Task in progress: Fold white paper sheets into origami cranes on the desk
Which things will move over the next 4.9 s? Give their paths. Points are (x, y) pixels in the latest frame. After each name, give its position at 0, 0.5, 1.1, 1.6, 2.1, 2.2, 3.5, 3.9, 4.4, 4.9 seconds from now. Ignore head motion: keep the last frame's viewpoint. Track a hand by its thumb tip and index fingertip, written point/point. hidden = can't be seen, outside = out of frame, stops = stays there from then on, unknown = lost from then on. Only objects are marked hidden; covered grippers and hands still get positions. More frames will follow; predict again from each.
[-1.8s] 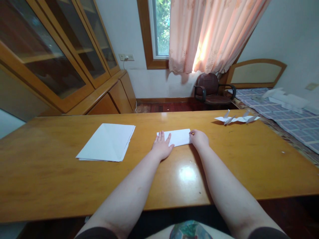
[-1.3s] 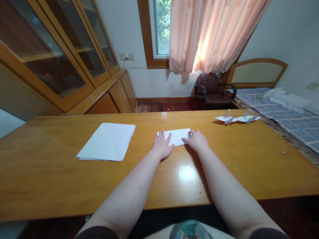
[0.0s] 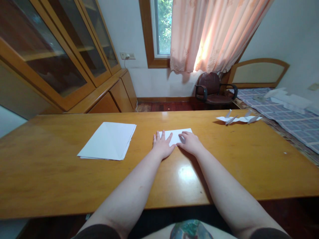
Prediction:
white paper sheet: (175, 137) (175, 138) (176, 138) (176, 137) (178, 133) (178, 133) (177, 133) (177, 135) (167, 122) (170, 128)
right hand: (177, 144)/(179, 135) (180, 145)/(184, 134) (196, 142)/(203, 132) (185, 140)/(179, 134) (185, 136)/(181, 130) (184, 136)/(181, 130) (187, 132)/(190, 126) (190, 131)/(193, 126) (188, 127)/(187, 123) (185, 131)/(185, 132)

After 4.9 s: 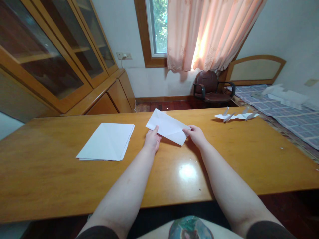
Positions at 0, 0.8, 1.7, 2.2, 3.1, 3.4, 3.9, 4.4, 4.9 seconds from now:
white paper sheet: (168, 127) (175, 139) (175, 139) (175, 139) (175, 140) (175, 139) (174, 139) (170, 136) (170, 135)
left hand: (159, 125)/(159, 123) (174, 145)/(170, 133) stops
right hand: (183, 130)/(184, 131) (188, 131)/(190, 133) (189, 131)/(190, 133) (189, 132)/(190, 132) (190, 132)/(190, 132) (178, 138)/(176, 131) (175, 144)/(175, 131) (173, 145)/(171, 145) (177, 142)/(176, 143)

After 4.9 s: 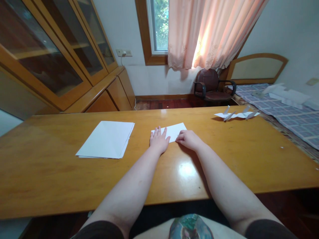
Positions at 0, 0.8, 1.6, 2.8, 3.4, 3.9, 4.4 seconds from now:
right hand: (177, 141)/(176, 142) (188, 138)/(187, 139) (182, 137)/(185, 129) (177, 139)/(179, 136) unknown

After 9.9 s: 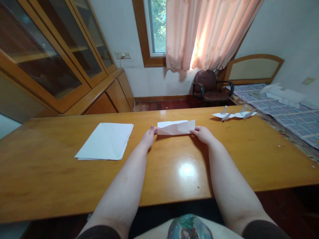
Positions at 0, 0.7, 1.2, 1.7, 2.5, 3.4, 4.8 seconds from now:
white paper sheet: (175, 127) (173, 131) (173, 133) stops

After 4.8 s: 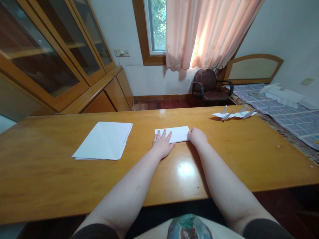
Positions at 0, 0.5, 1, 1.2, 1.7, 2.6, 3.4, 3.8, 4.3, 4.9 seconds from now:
right hand: (190, 132)/(191, 134) (189, 133)/(192, 134) (189, 132)/(192, 134) (189, 132)/(193, 134) (190, 132)/(192, 134) (191, 132)/(192, 134) (190, 132)/(192, 134) (190, 132)/(192, 134) (184, 131)/(184, 130) (175, 141)/(176, 139)

